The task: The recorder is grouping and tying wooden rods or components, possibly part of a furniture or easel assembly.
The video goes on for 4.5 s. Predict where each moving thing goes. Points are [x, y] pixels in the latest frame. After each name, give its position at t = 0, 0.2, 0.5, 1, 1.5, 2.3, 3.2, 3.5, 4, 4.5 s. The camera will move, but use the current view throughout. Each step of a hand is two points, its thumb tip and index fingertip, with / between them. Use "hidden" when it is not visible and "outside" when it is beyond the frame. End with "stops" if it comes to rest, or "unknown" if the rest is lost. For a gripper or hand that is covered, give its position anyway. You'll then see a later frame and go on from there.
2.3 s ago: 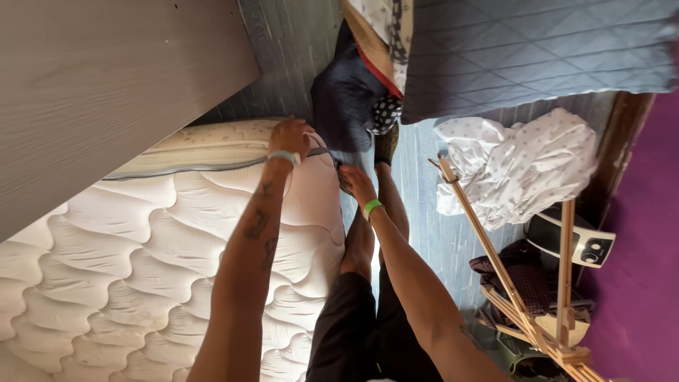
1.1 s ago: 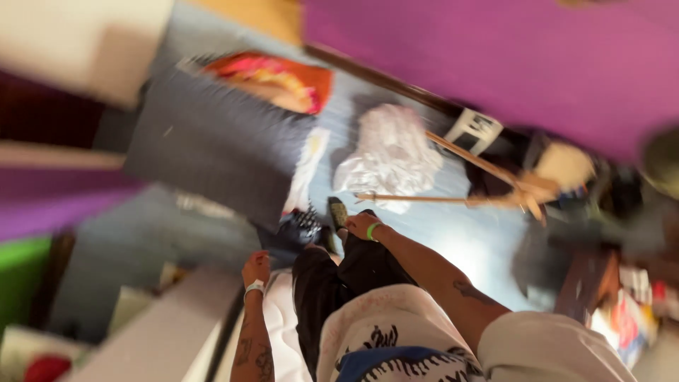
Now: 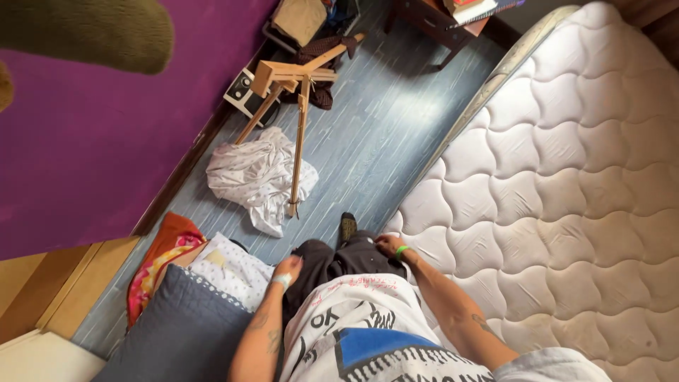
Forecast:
wooden folding easel: [295, 90] [295, 90] [295, 90] [299, 85] [310, 73] [348, 21] [361, 8] outside outside [379, 16]
left hand: [304, 258]/[302, 259] [335, 228]/[335, 225] [317, 196]/[319, 193] [274, 94]/[252, 78] [302, 54]/[288, 43] outside outside outside outside outside
right hand: [379, 243]/[375, 241] [392, 234]/[388, 232] [397, 229]/[392, 228] [386, 181]/[383, 181] [378, 106]/[373, 106] outside outside outside outside outside

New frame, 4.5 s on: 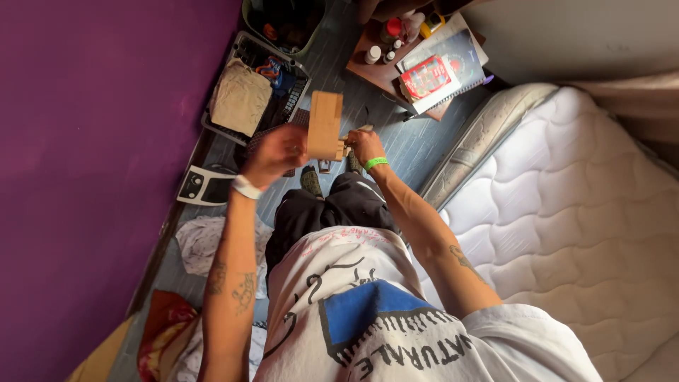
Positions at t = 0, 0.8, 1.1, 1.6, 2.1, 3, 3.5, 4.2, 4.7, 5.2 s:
wooden folding easel: [329, 138] [331, 120] [336, 120] [347, 164] [336, 216] [303, 246] [310, 249] [320, 240] [331, 243] [332, 243]
left hand: [305, 163]/[305, 145] [328, 123]/[322, 123] [329, 124]/[324, 117] [325, 150]/[323, 146] [321, 218]/[314, 219] [304, 260]/[297, 263] [306, 256]/[295, 257] [316, 248]/[311, 249] [324, 250]/[314, 250] [321, 252]/[317, 256]
right hand: [351, 143]/[347, 141] [377, 137]/[365, 127] [358, 123]/[356, 121] [358, 140]/[356, 134] [329, 185]/[329, 192] [303, 216]/[291, 217] [289, 207]/[293, 216] [304, 198]/[309, 198] [310, 198]/[313, 205] [321, 208]/[327, 212]

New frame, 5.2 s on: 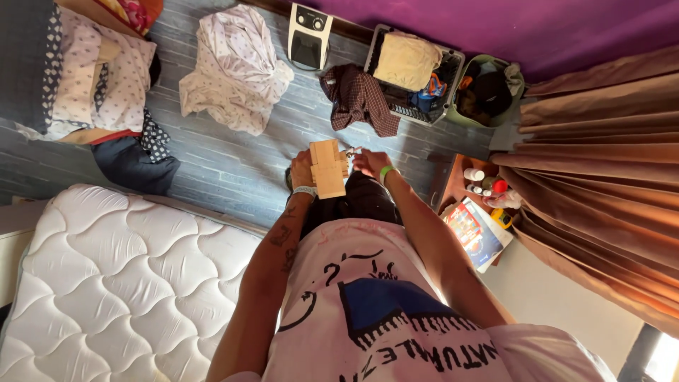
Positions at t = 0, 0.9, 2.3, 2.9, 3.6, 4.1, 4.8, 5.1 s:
wooden folding easel: [329, 168] [330, 175] [338, 178] [332, 176] [342, 171] [337, 162] [337, 135] [343, 125]
left hand: [323, 158]/[317, 154] [323, 165]/[321, 157] [321, 169]/[326, 156] [312, 163]/[319, 153] [322, 164]/[323, 156] [315, 150]/[321, 144] [337, 140]/[332, 134] [344, 129]/[334, 121]
right hand: [360, 150]/[354, 158] [370, 134]/[353, 147] [353, 155]/[353, 136] [348, 157]/[348, 154] [363, 159]/[363, 152] [349, 157]/[350, 149] [368, 143]/[377, 129] [350, 149]/[352, 143]

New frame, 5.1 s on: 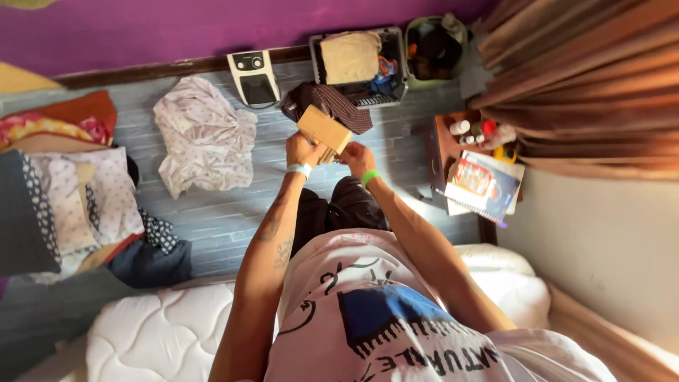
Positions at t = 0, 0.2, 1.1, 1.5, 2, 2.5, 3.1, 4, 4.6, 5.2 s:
wooden folding easel: [325, 136] [329, 134] [342, 143] [339, 137] [344, 146] [339, 155] [341, 158] [344, 166] [336, 152] [331, 152]
left hand: [326, 139]/[315, 136] [329, 135]/[318, 133] [339, 144]/[332, 138] [340, 141]/[330, 136] [342, 153]/[333, 141] [339, 160]/[326, 137] [339, 149]/[328, 140] [338, 159]/[314, 162] [332, 140]/[316, 144] [329, 140]/[313, 140]
right hand: [341, 154]/[339, 148] [338, 153]/[343, 154] [345, 159]/[344, 153] [352, 155]/[350, 156] [352, 164]/[350, 165] [352, 163]/[352, 158] [351, 173]/[350, 165] [352, 134]/[348, 141] [358, 144]/[348, 135] [353, 131]/[350, 135]

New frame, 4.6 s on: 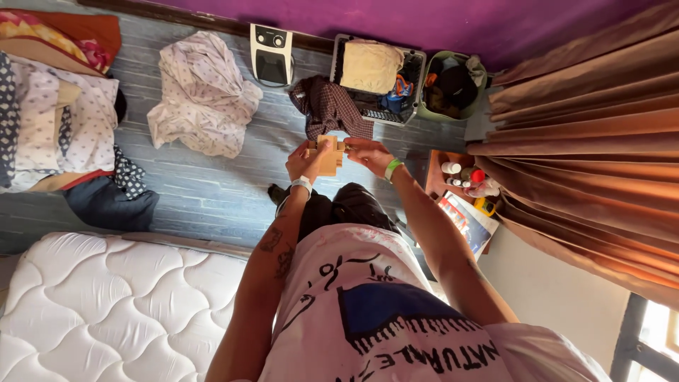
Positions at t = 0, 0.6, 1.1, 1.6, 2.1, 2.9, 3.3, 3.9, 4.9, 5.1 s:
wooden folding easel: [329, 156] [325, 154] [320, 159] [321, 165] [308, 182] [262, 134] [262, 126] [279, 129] [296, 138] [301, 152]
left hand: [328, 144]/[312, 143] [325, 143]/[311, 137] [314, 143]/[306, 142] [306, 148]/[306, 147] [289, 169]/[291, 168] [256, 133]/[247, 111] [268, 136]/[253, 101] [285, 134]/[258, 103] [299, 145]/[276, 110] [283, 134]/[291, 128]
right hand: [353, 155]/[346, 143] [353, 140]/[349, 143] [343, 159]/[339, 147] [340, 162]/[340, 152] [324, 173]/[324, 166] [277, 139]/[275, 128] [270, 140]/[275, 129] [306, 143]/[313, 136] [311, 143]/[318, 127] [316, 149]/[320, 117]

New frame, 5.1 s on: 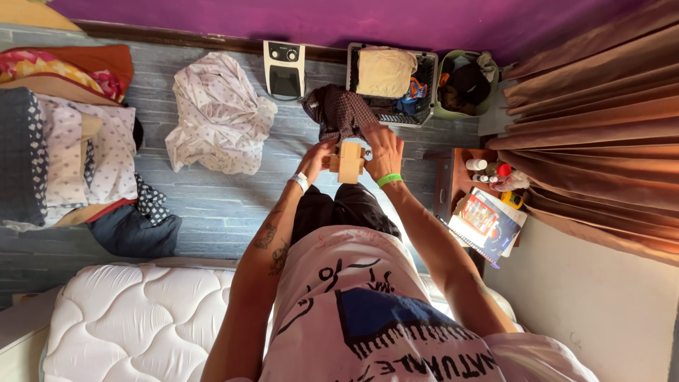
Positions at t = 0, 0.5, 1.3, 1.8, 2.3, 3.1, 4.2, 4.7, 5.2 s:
wooden folding easel: [348, 162] [347, 157] [423, 141] [526, 108] [534, 131] outside [600, 183] [512, 190] [421, 183]
left hand: [328, 147]/[333, 139] [321, 158]/[326, 141] [418, 133]/[435, 113] [588, 83]/[613, 53] [406, 192]/[406, 124] [502, 156]/[507, 100] [470, 188]/[504, 133] [447, 213]/[502, 151] [391, 202]/[407, 159]
right hand: [365, 158]/[370, 126] [361, 154]/[359, 138] [399, 179]/[405, 144] [441, 128]/[465, 90] [517, 138]/[512, 116] [612, 166]/[642, 137] [649, 210]/[629, 173] [569, 201]/[552, 164] [476, 197]/[449, 184]

